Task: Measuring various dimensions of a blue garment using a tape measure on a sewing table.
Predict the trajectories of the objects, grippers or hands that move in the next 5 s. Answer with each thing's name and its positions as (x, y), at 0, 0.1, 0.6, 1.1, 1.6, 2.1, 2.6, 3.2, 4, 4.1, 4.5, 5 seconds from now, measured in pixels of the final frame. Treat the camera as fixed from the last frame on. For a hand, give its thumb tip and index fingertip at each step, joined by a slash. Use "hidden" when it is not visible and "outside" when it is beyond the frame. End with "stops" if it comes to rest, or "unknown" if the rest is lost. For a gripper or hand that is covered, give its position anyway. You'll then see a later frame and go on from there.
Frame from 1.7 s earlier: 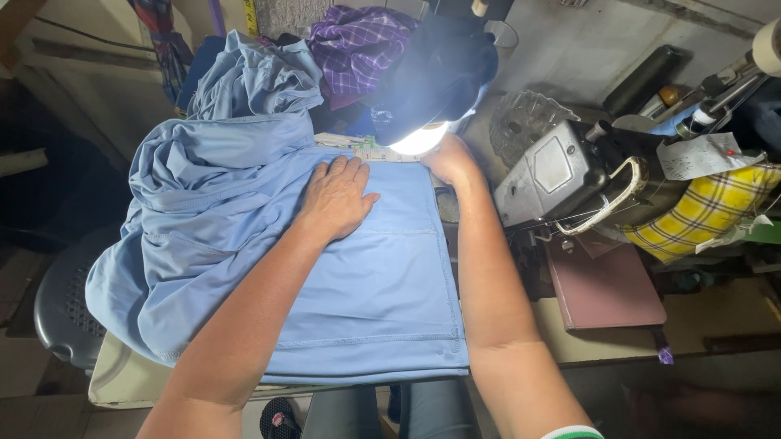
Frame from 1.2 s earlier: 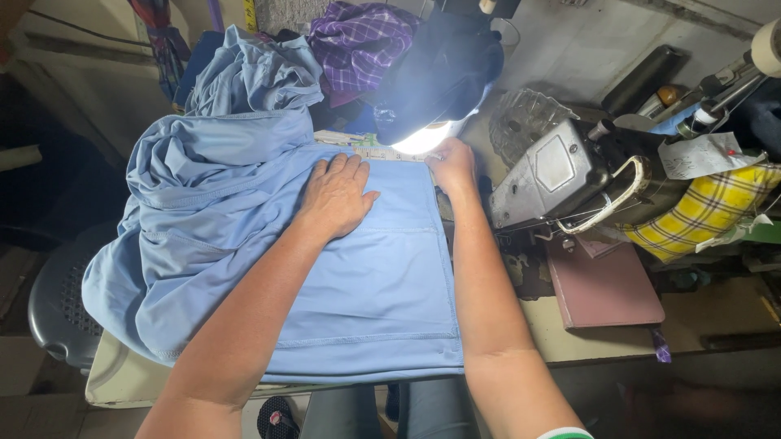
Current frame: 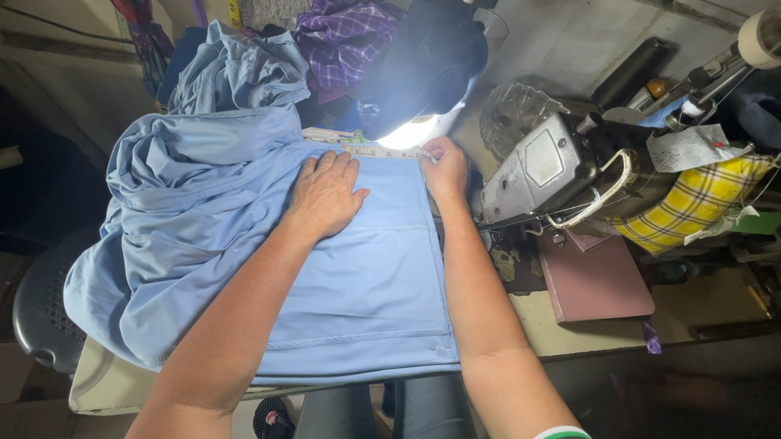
white tape measure: (386, 152) (385, 151) (385, 151) (385, 150) (387, 142) (388, 183) (410, 227) (378, 181) (384, 160) stops
left hand: (366, 189)/(355, 162) (366, 189)/(355, 162) (366, 188)/(355, 162) (365, 188)/(355, 162) (368, 185)/(358, 156) (350, 189)/(349, 168) (388, 230)/(390, 209) (349, 195)/(346, 165) (388, 198)/(368, 171) stops
right hand: (423, 160)/(425, 151) (423, 159)/(424, 151) (422, 159)/(425, 151) (422, 159)/(425, 150) (425, 151)/(431, 142) (425, 186)/(433, 171) (425, 229)/(434, 213) (424, 190)/(429, 179) (425, 162)/(419, 156) (427, 161)/(422, 155) (425, 162)/(423, 154) (425, 164)/(428, 153)

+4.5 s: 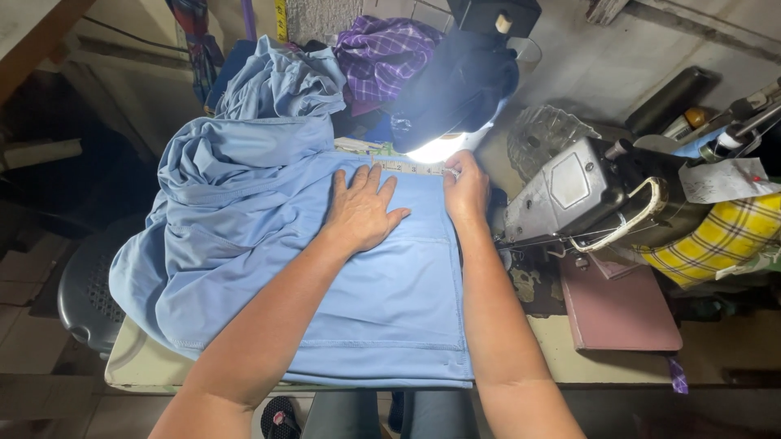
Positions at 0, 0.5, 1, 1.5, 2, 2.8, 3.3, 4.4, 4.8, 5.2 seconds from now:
left hand: (408, 209)/(392, 181) (407, 208)/(393, 181) (407, 209)/(393, 181) (405, 208)/(393, 181) (404, 208)/(392, 181) (405, 209)/(392, 181) (405, 208)/(392, 180) (405, 206)/(393, 180) (404, 207)/(393, 180) (398, 183)/(390, 156)

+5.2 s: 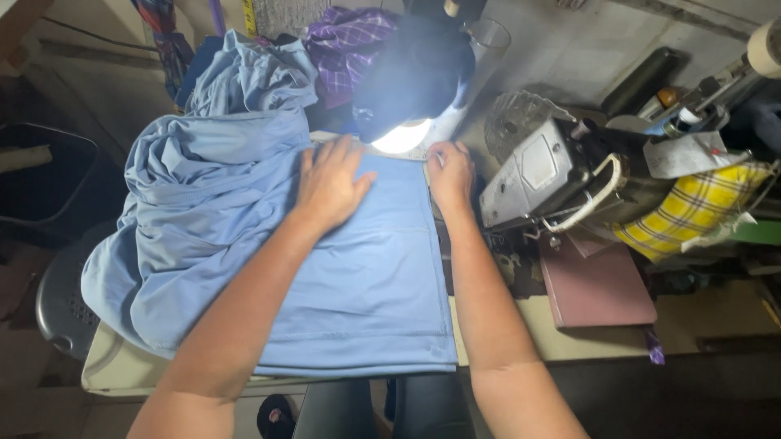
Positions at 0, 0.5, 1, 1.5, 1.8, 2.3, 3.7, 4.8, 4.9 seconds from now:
white tape measure: (395, 154) (406, 221) (411, 234) (414, 237) (414, 234) (411, 236) (409, 241) (390, 234) (391, 236)
left hand: (374, 175)/(365, 149) (385, 222)/(386, 210) (386, 236)/(384, 230) (388, 234)/(387, 232) (385, 234)/(386, 233) (383, 235)/(382, 234) (379, 237)/(382, 233) (382, 239)/(377, 232) (386, 238)/(380, 234)
right hand: (431, 156)/(430, 156) (422, 216)/(419, 213) (438, 232)/(437, 231) (442, 232)/(440, 231) (442, 229)/(440, 229) (441, 230)/(440, 230) (440, 237)/(430, 241) (404, 236)/(402, 238) (398, 238)/(397, 240)

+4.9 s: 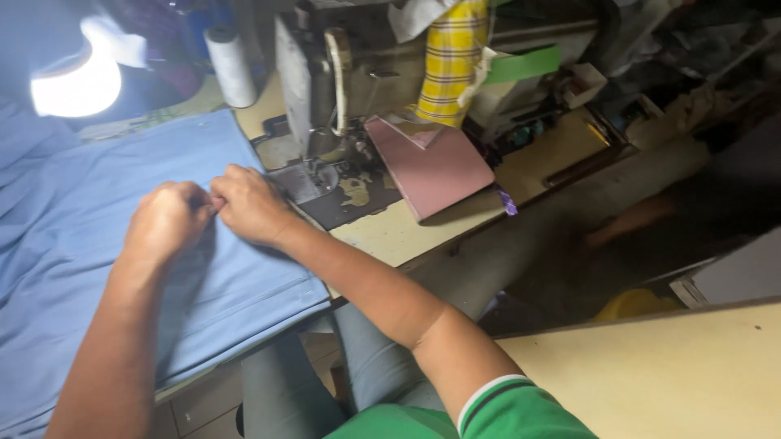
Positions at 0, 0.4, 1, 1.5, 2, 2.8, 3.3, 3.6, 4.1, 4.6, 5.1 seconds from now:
white tape measure: (216, 202) (205, 212) (185, 222) (185, 220) (188, 221) (199, 222) (195, 225) (285, 223) (286, 224) (193, 218) (195, 219)
pink notebook: (431, 167) (431, 167) (431, 167) (431, 167) (431, 167) (431, 167) (431, 167) (431, 167) (419, 152) (412, 133) (438, 112)
left hand: (214, 206)/(210, 206) (201, 221)/(194, 207) (153, 252)/(146, 239) (172, 239)/(171, 230) (169, 238)/(176, 223) (181, 241)/(194, 234) (322, 242)/(333, 231) (467, 225)/(491, 184) (408, 198)/(436, 169) (401, 166)/(419, 145) (416, 129)/(433, 110)
right hand: (221, 201)/(221, 204) (216, 207)/(214, 206) (212, 207)/(191, 220) (211, 207)/(186, 219) (200, 215)/(180, 217) (217, 210)/(185, 218) (211, 235)/(191, 224) (220, 212)/(196, 227) (222, 212)/(210, 230) (215, 209)/(179, 221) (220, 211)/(184, 225)

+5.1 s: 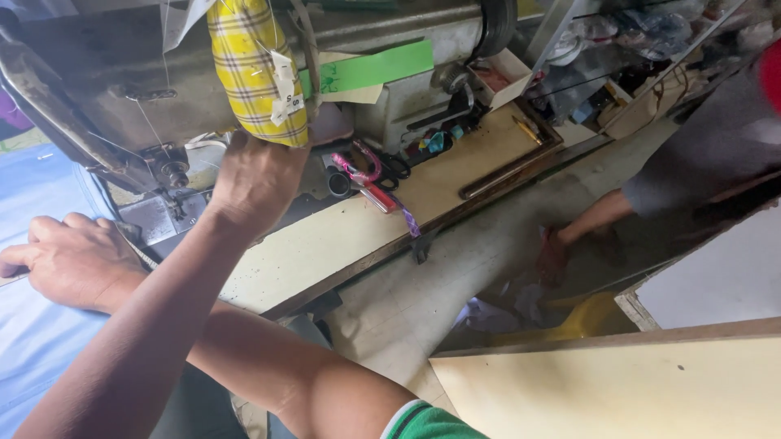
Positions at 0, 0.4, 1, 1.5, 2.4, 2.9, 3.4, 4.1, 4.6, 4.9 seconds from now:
white tape measure: (12, 279) (2, 277) (6, 275) (6, 278) (2, 278) outside (2, 281) outside outside outside
pink notebook: (311, 128) (328, 148) stops
small round orange tailor's chalk: hidden hidden hidden hidden hidden (270, 185) (270, 185) (286, 193) (185, 221) (97, 245)
left hand: (283, 151)/(300, 128) (318, 169)/(332, 160) (300, 179)/(300, 165) (288, 205)/(283, 193) (308, 197)/(303, 157) (284, 201)/(288, 192) (248, 196)/(248, 195) (303, 195)/(283, 183) (295, 191)/(295, 198) (72, 283)/(60, 265)
right hand: (48, 266)/outside (41, 259)/(1, 280) (45, 260)/(1, 278) (48, 260)/(4, 278) (49, 263)/(3, 279) (44, 267)/(3, 280) (40, 271)/(15, 281) (36, 271)/(4, 284) (40, 275)/(6, 290) (43, 273)/(19, 277)

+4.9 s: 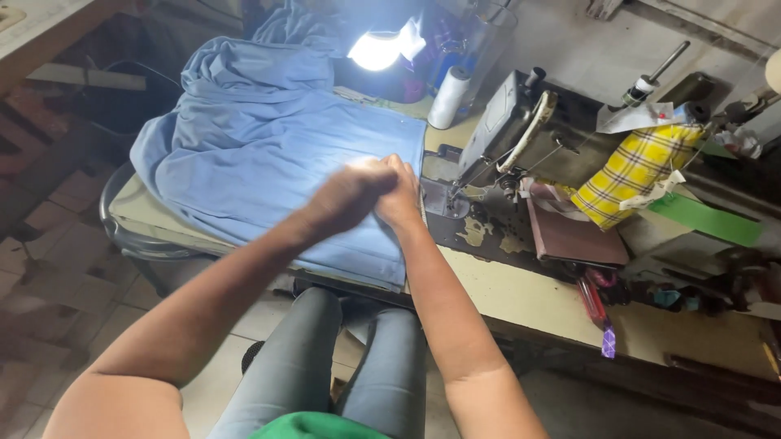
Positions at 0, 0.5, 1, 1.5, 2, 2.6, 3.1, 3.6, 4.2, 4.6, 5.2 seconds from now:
small round orange tailor's chalk: (413, 188) (339, 154) hidden hidden hidden hidden hidden (298, 110) (305, 144) hidden hidden
left hand: (392, 198)/(396, 185) (340, 161)/(342, 157) (336, 158)/(339, 156) (338, 163)/(341, 160) (338, 162)/(340, 159) (339, 162)/(341, 159) (339, 163)/(340, 158) (299, 106)/(307, 95) (331, 156)/(330, 149) (346, 175)/(348, 168) (342, 172)/(344, 164)

